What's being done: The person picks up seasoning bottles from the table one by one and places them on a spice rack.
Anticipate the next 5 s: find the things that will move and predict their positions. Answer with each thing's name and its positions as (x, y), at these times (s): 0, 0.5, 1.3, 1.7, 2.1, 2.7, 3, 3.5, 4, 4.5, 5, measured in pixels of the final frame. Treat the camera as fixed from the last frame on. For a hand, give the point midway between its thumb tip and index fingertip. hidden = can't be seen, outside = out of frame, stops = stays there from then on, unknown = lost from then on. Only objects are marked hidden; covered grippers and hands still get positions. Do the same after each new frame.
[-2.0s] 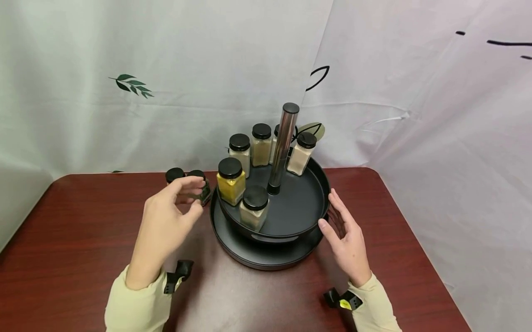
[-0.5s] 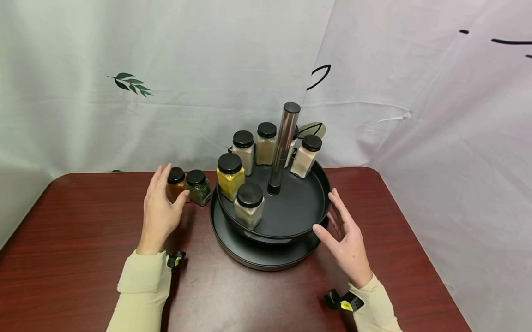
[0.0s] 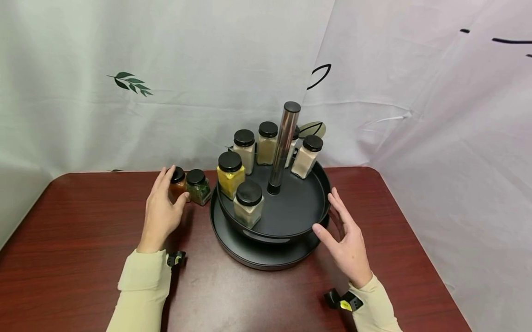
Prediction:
orange-brown spice jar with black lid: (179, 185) (177, 186) (177, 194) (178, 200) (177, 201) (173, 200) (172, 196) (175, 198) (188, 205) (210, 213) (235, 220)
left hand: (173, 179) (168, 181) (164, 189) (168, 195) (168, 200) (164, 198) (162, 194) (164, 194) (173, 201) (195, 208) (221, 216)

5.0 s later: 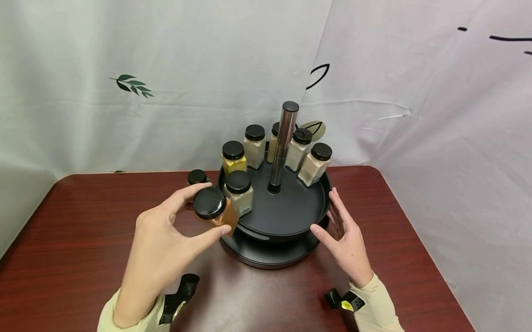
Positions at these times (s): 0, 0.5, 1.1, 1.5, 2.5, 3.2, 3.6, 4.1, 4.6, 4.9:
orange-brown spice jar with black lid: (216, 210) (238, 213) (258, 204) (265, 206) (265, 211) (246, 200) stops
left hand: (213, 208) (238, 213) (259, 203) (267, 206) (267, 208) (246, 206) (215, 193) (191, 180) (187, 175) (182, 177)

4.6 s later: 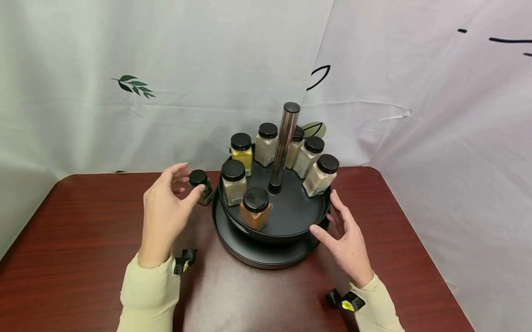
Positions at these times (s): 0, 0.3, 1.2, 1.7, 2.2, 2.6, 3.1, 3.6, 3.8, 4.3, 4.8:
green herb jar with black lid: (201, 187) (201, 187) (202, 187) (201, 186) (201, 189) (200, 191) (199, 193) (194, 190) (189, 186) (184, 183) (186, 187)
left hand: (188, 175) (183, 177) (192, 183) (194, 185) (191, 187) (190, 186) (191, 190) (184, 185) (180, 181) (171, 176) (170, 181)

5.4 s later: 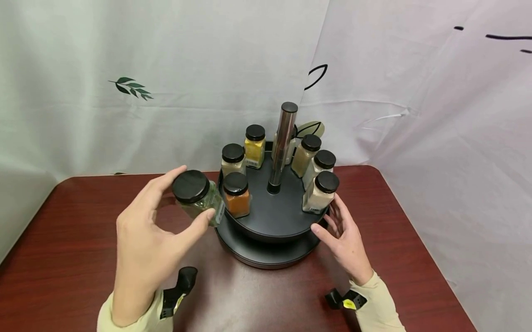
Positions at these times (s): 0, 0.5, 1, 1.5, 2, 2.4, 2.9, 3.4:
green herb jar with black lid: (199, 197) (235, 208) (264, 210) (274, 212) (276, 214) stops
left hand: (193, 189) (231, 202) (264, 208) (275, 209) (277, 210) stops

